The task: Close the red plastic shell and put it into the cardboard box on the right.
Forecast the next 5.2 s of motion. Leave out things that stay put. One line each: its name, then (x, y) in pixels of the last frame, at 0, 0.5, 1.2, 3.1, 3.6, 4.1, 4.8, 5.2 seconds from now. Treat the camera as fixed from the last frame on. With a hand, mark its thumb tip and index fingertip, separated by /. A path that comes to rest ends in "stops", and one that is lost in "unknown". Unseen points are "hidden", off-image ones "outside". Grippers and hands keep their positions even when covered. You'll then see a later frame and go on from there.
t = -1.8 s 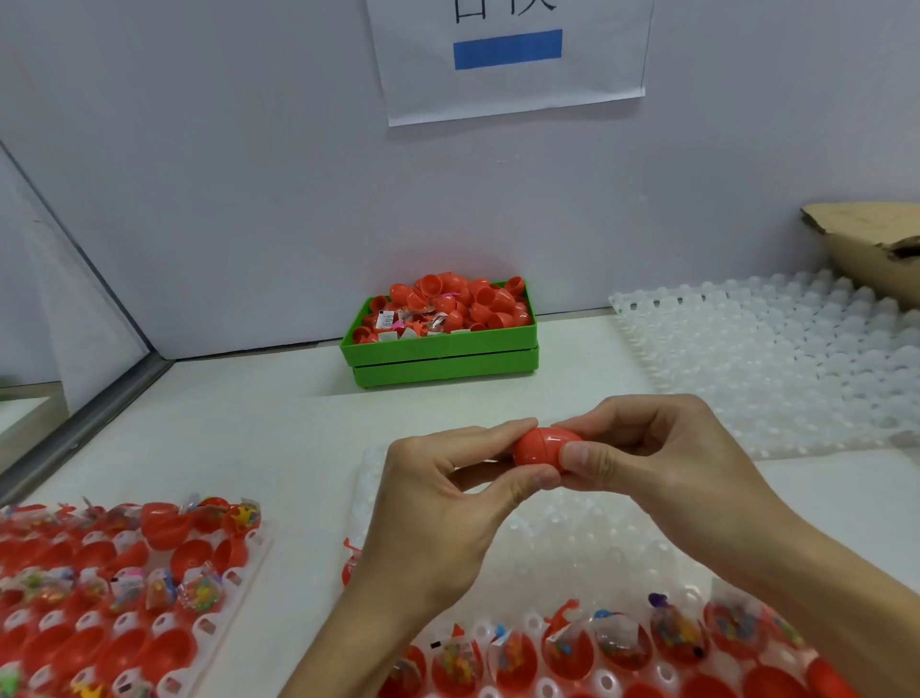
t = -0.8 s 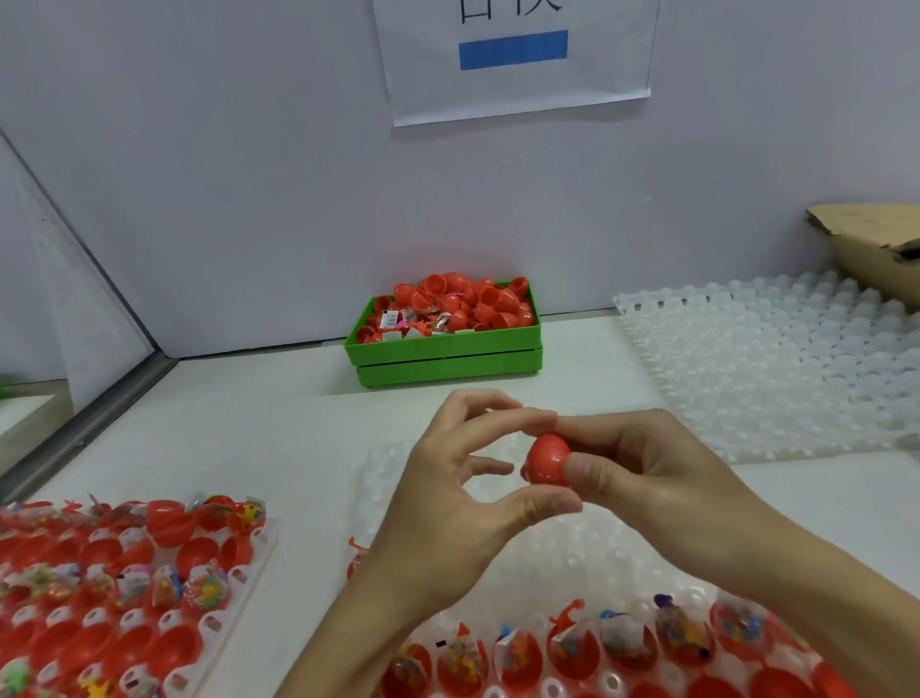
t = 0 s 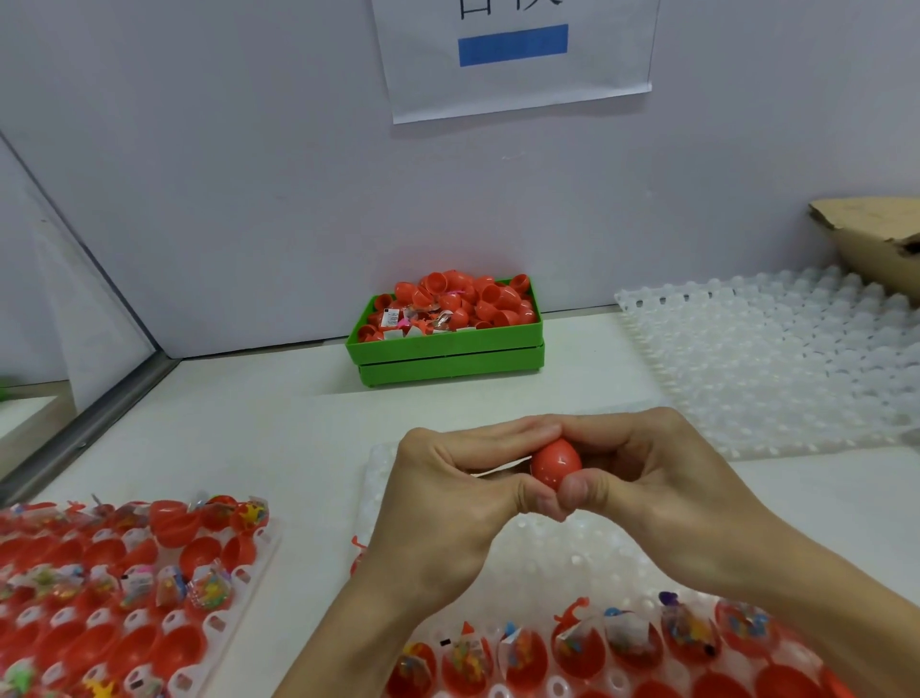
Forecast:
red plastic egg shell: (555, 463) (549, 429) (522, 437) (571, 369) hidden hidden hidden hidden
red plastic egg shell: (358, 561) (358, 561) (358, 561) (358, 561) (358, 561) (358, 561) (358, 561) (360, 595)
left hand: (554, 508)/(571, 439) (532, 440)/(539, 408) (534, 459)/(533, 400) (482, 412)/(495, 402) unknown
right hand: (541, 489)/(510, 461) (571, 442)/(544, 413) (561, 435)/(537, 406) (573, 395)/(556, 361) unknown

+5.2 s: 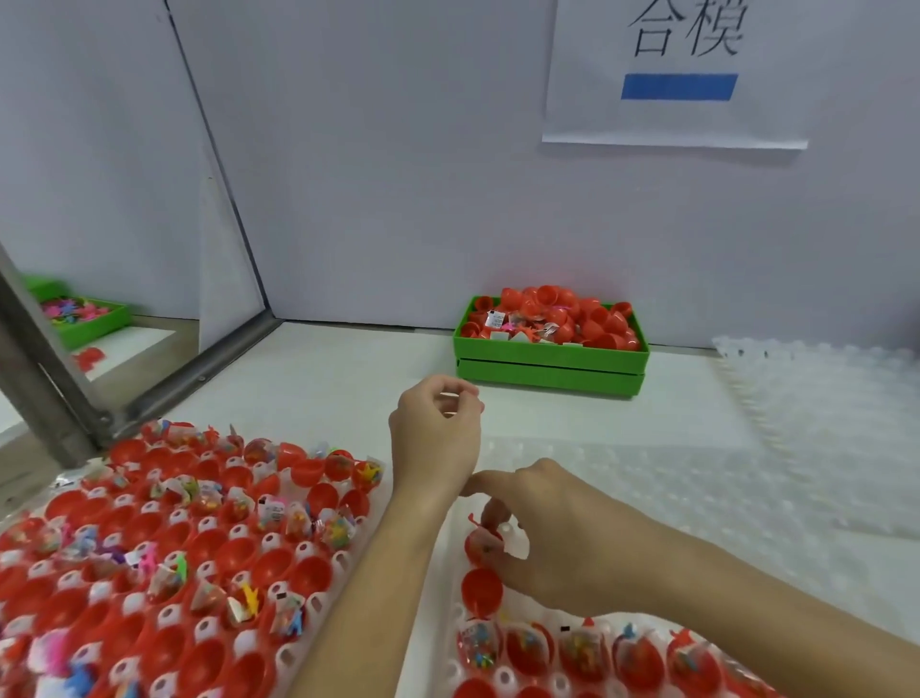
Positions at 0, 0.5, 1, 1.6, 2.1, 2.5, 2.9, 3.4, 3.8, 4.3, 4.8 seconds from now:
red plastic egg shell: (483, 567) (630, 471) (665, 473) (669, 488) (663, 488) (669, 492) (666, 490) (666, 491) (664, 486) (682, 458) (680, 460)
left hand: (462, 389)/(477, 388) (640, 455)/(617, 435) (669, 502)/(676, 454) (679, 494)/(709, 474) (678, 500)/(695, 475) (683, 505)/(696, 485) (679, 503)/(695, 480) (678, 503)/(698, 479) (676, 499)/(703, 460) (691, 485)/(688, 436) (701, 494)/(680, 423)
right hand: (468, 529)/(440, 474) (634, 454)/(634, 428) (694, 488)/(681, 443) (695, 500)/(692, 458) (696, 498)/(686, 461) (699, 482)/(688, 464) (698, 485)/(687, 462) (698, 483)/(686, 460) (703, 477)/(683, 451) (721, 455)/(706, 421) (705, 484)/(700, 447)

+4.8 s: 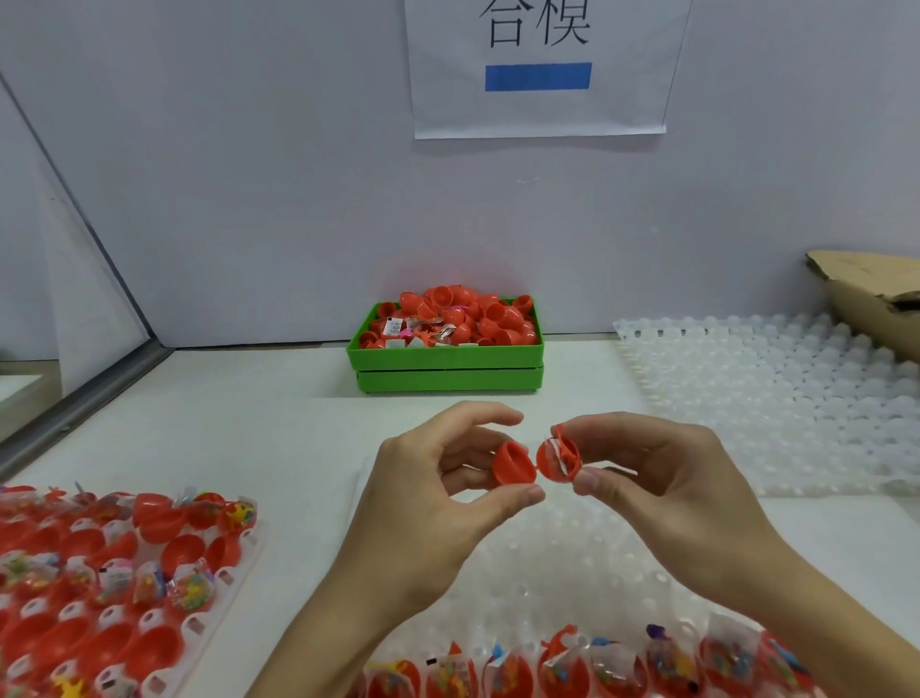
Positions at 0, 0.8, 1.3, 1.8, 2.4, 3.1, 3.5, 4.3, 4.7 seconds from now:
red plastic egg shell: (536, 461) (541, 478) (544, 476) (547, 469) (548, 487) (551, 486) (554, 478) (564, 484) (557, 472)
left hand: (548, 497)/(531, 423) (558, 501)/(552, 448) (551, 507)/(550, 438) (548, 494)/(546, 444) (559, 517)/(555, 469) (567, 523)/(561, 467) (563, 514)/(558, 455) (558, 504)/(567, 450) (567, 501)/(561, 428)
right hand: (570, 480)/(556, 444) (562, 492)/(528, 465) (557, 498)/(548, 444) (555, 482)/(538, 448) (556, 500)/(545, 467) (562, 495)/(546, 465) (565, 487)/(552, 460) (587, 524)/(534, 449) (544, 529)/(521, 449)

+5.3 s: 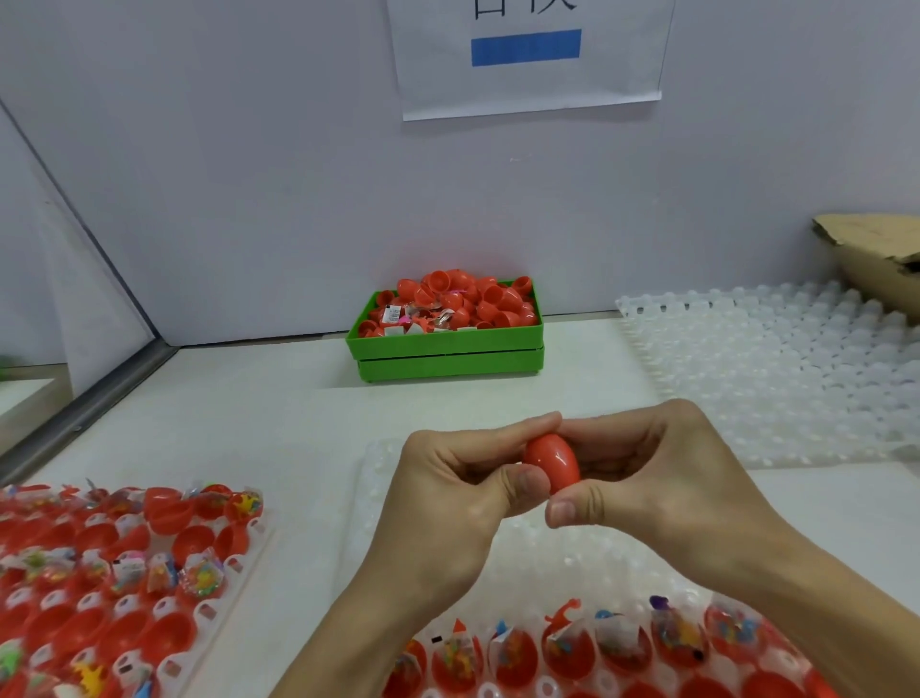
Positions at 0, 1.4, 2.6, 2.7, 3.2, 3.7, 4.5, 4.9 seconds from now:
red plastic egg shell: (552, 463) (536, 454) (536, 432) (532, 434) (533, 431) (532, 425) (524, 420) (563, 402)
left hand: (549, 477)/(565, 428) (553, 504)/(558, 411) (568, 479)/(545, 388) (564, 477)/(539, 404) (554, 470)/(540, 396) (540, 438)/(525, 399) (532, 432)/(523, 400) (490, 416)/(501, 399)
right hand: (535, 528)/(516, 448) (565, 450)/(543, 407) (564, 442)/(522, 413) (562, 440)/(522, 414) (563, 431)/(502, 445) (536, 452)/(541, 411) (548, 439)/(541, 416) (572, 421)/(551, 367)

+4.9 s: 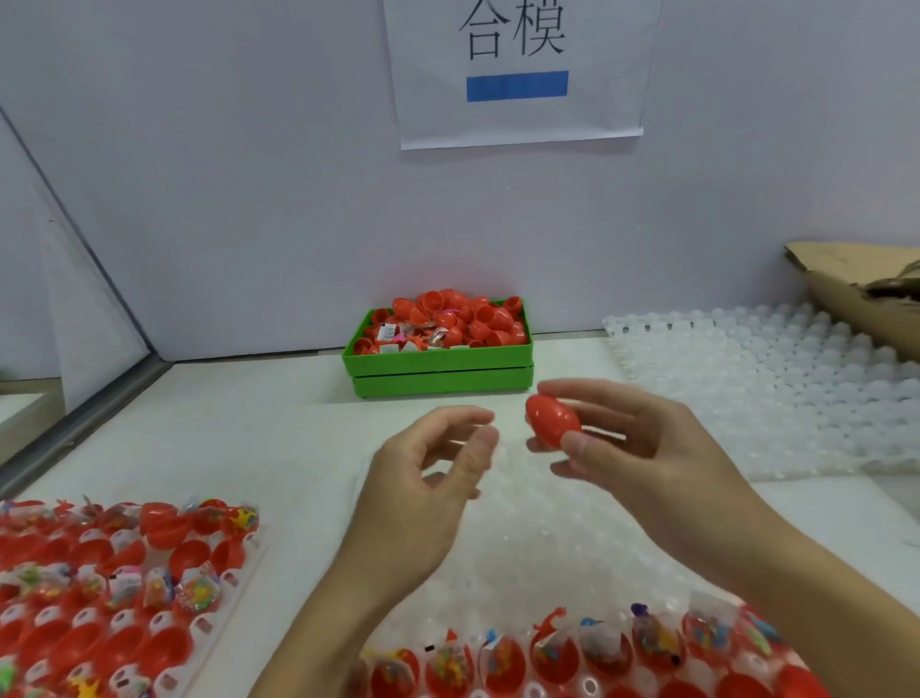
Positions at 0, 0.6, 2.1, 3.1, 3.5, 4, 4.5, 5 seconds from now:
red plastic egg shell: (552, 420) (771, 276) hidden hidden hidden hidden hidden hidden
red plastic egg shell: (778, 658) (778, 658) (778, 658) (778, 658) (786, 666) (769, 601) (570, 508) (528, 496)
left hand: (484, 433)/(494, 417) (479, 439)/(484, 440) (375, 444)/(372, 473) (457, 496)/(457, 495) (446, 494)/(458, 494) (458, 491)/(467, 491) (600, 586)/(568, 458) (548, 525)/(560, 463)
right hand: (560, 438)/(541, 387) (771, 273)/(750, 276) (405, 547)/(371, 557) (759, 607)/(723, 583) (742, 592)/(711, 582) (741, 539)/(720, 523) (578, 473)/(563, 458) (575, 509)/(549, 471)

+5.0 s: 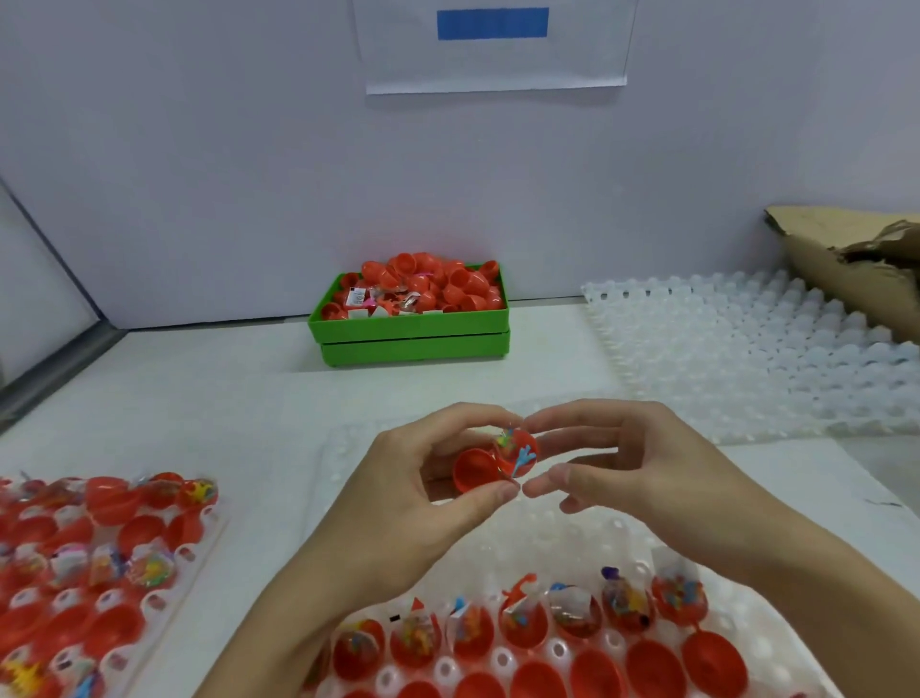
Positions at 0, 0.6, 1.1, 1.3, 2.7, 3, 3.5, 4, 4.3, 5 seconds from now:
red plastic egg shell: (496, 462) (508, 474) (509, 473) (509, 474) (340, 404) (396, 425) (469, 477) (466, 468) (468, 454) (494, 443)
small white paper slip: (356, 298) (356, 298) (356, 298) (356, 298) (337, 259) (432, 357) (491, 455) (491, 450) (490, 431) (509, 426)
left hand: (516, 490)/(529, 427) (521, 500)/(535, 427) (531, 498)/(526, 452) (531, 495)/(524, 452) (373, 415)/(349, 381) (423, 450)/(406, 407) (485, 503)/(483, 456) (487, 493)/(478, 443) (491, 484)/(478, 425) (492, 448)/(486, 430)
right hand: (544, 474)/(517, 436) (537, 467)/(524, 445) (549, 443)/(540, 451) (552, 450)/(540, 453) (343, 252)/(334, 250) (441, 355)/(429, 353) (503, 447)/(496, 447) (490, 453)/(462, 442) (495, 474)/(468, 417) (516, 471)/(503, 413)

